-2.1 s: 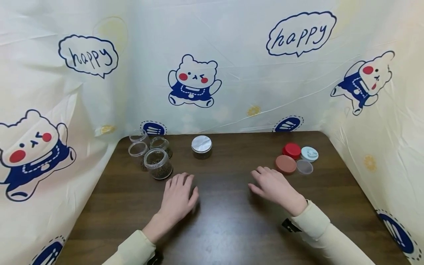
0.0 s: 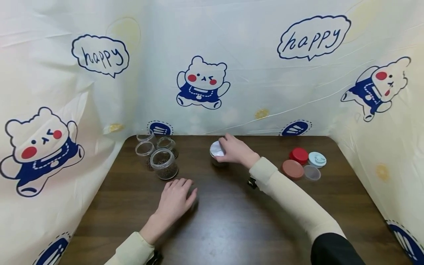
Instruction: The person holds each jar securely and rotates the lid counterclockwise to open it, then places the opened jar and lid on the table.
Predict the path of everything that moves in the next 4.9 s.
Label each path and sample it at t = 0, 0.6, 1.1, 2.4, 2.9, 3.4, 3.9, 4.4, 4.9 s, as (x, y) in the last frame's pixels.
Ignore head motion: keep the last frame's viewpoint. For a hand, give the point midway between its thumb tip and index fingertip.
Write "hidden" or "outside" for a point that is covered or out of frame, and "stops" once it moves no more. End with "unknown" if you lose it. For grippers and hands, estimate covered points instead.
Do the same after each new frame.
clear jar of dark beans: (219, 160) (235, 180) (231, 187) (231, 186) (232, 186) (231, 186) (228, 186) stops
silver-white jar lid: (219, 149) (238, 170) (237, 178) (240, 177) (238, 177) (234, 176) stops
left hand: (187, 187) (198, 188) (199, 190) (228, 183) (229, 182) (227, 182) stops
right hand: (211, 151) (230, 171) (229, 178) (232, 177) (231, 177) (233, 172) (223, 176) stops

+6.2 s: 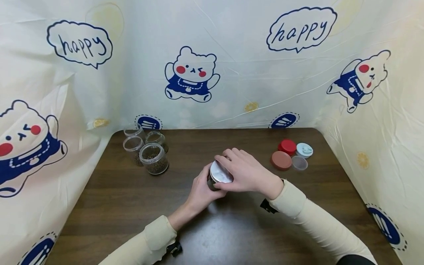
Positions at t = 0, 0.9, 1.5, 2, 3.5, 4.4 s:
silver-white jar lid: (223, 172) (223, 172) (222, 172) (223, 174) (227, 177) (238, 169)
right hand: (210, 171) (208, 171) (207, 173) (208, 174) (214, 178) (226, 168)

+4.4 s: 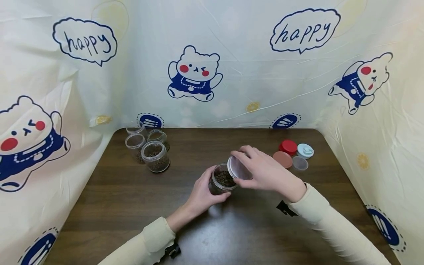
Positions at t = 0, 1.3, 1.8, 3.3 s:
clear jar of dark beans: (223, 180) (212, 175) (211, 176) (117, 157)
silver-white jar lid: (240, 168) (296, 178) (295, 176) hidden
left hand: (218, 180) (205, 177) (204, 177) (112, 156)
right hand: (227, 167) (289, 182) (288, 181) (266, 176)

